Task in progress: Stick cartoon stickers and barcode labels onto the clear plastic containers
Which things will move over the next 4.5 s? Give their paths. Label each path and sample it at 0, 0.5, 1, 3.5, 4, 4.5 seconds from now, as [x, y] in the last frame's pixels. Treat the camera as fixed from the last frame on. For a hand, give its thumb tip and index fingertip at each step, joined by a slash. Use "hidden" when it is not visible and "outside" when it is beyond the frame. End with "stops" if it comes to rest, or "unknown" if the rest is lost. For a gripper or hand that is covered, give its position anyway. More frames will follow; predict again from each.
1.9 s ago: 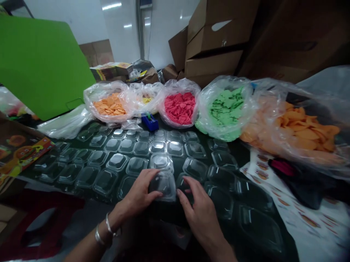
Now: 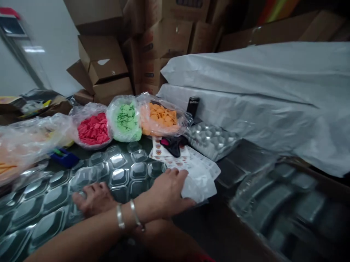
clear plastic clamshell container: [31, 254] [31, 254] [31, 254] [31, 254] [33, 259] [42, 246]
clear plastic clamshell container: [87, 195] [100, 184] [114, 172] [92, 208] stops
left hand: [189, 198]/[186, 173] [158, 153]/[149, 133] [113, 185]/[118, 188] outside outside outside
right hand: [72, 211]/[74, 201] [101, 180]/[108, 163] [111, 179]/[111, 162] unknown

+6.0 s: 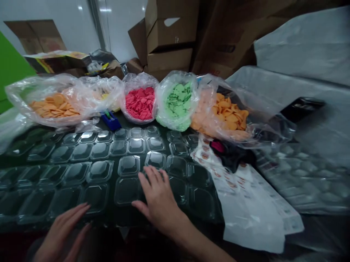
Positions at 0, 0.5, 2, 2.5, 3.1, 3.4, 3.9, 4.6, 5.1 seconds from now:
white barcode label sheet: [252, 215] [252, 215] [264, 223] [250, 211] [250, 211] [255, 217] [257, 231] [251, 229] [251, 235]
left hand: [85, 225]/[89, 206] [144, 193]/[156, 175] [235, 212]/[247, 195] [151, 159]/[154, 141] [146, 142]/[141, 131] [240, 217]/[250, 216] [243, 222]/[249, 223] [256, 218]/[263, 221] [254, 222]/[254, 225]
right hand: [132, 199]/[137, 172] [169, 207]/[170, 183] [267, 237]/[262, 225] unknown

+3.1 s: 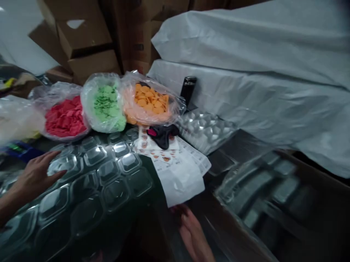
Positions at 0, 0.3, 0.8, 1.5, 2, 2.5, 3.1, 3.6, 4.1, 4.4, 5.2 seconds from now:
white barcode label sheet: [179, 177] [181, 179] [187, 188] [185, 188] [185, 193] [188, 192] [192, 196] [184, 170] [175, 169] [173, 170] [171, 165]
small white barcode label: hidden hidden hidden hidden hidden hidden hidden [180, 179] [146, 175] [139, 178] [140, 179]
left hand: [70, 163]/[65, 153] [159, 190]/[167, 184] [172, 189]/[176, 187] [180, 180]/[185, 180] [181, 183]/[183, 185] [186, 184]/[189, 187] [185, 174]/[187, 178] [183, 188]/[186, 192] [143, 170]/[144, 173] [130, 178]/[135, 177] [131, 180]/[137, 178]
right hand: [183, 215]/[176, 206] [198, 196]/[189, 188] [186, 205]/[183, 200] [198, 181]/[201, 183] [196, 186]/[193, 188] [197, 186]/[191, 190] [198, 181]/[191, 187] [185, 179]/[190, 194] [162, 188]/[167, 197] [159, 184]/[162, 193] [142, 186]/[136, 181]

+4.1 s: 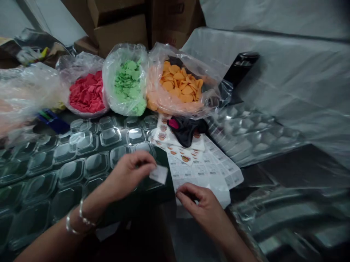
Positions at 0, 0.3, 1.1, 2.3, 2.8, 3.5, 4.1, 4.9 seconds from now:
small white barcode label: [159, 174] [150, 173] stops
cartoon burger sticker sheet: [179, 136] [179, 136] [179, 136] [180, 133] [177, 134] [187, 134] stops
black and pink fabric mask: [186, 129] [186, 129] [186, 129] [183, 120] [190, 126] stops
left hand: [157, 169]/[157, 172] [141, 173]/[146, 170] [141, 175]/[147, 171] [165, 133]/[164, 134] [164, 131]/[164, 132] [174, 136]/[173, 139] [176, 145]/[178, 148] [172, 145]/[173, 149]
right hand: [176, 193]/[179, 204] [173, 187]/[174, 197] [152, 183]/[146, 176] [181, 128]/[179, 129] [170, 141]/[172, 141] [185, 138]/[177, 150] [179, 144]/[180, 151] [179, 145]/[178, 151]

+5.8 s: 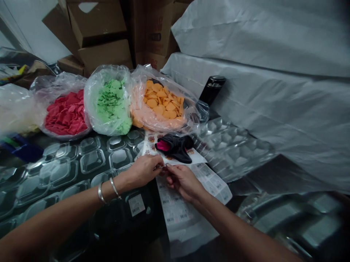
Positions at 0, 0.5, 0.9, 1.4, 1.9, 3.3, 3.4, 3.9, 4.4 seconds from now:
right hand: [165, 164]/[166, 171] [163, 170]/[163, 170] [164, 164]/[165, 172] [162, 166]/[162, 176] [161, 168]/[163, 178] [164, 176]/[167, 178] [164, 176]/[167, 179] [164, 179]/[167, 180] [168, 175]/[170, 180]

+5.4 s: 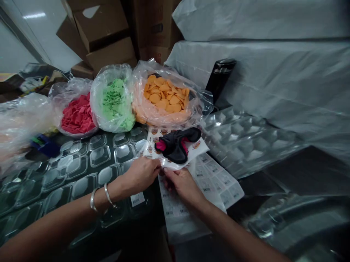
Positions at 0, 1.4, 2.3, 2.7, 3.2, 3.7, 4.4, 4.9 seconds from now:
cartoon burger sticker sheet: [176, 151] [178, 152] [177, 157] [179, 162] [178, 162] [177, 162] [171, 161] [171, 161]
black and pink fabric mask: [178, 144] [178, 144] [178, 144] [187, 152] stops
small cartoon burger sticker: hidden hidden hidden hidden hidden hidden [141, 176] [123, 180]
left hand: [156, 169]/[156, 174] [151, 158]/[151, 160] [154, 166]/[154, 169] [152, 165]/[152, 172] [150, 162]/[153, 166] [151, 161]/[151, 164] [139, 188]/[139, 188] [121, 172]/[123, 176]
right hand: [162, 167]/[163, 178] [162, 161]/[162, 173] [160, 160]/[162, 174] [157, 167]/[162, 185] [161, 162]/[160, 179] [160, 164]/[160, 180] [136, 174]/[146, 188] [125, 184]/[129, 187]

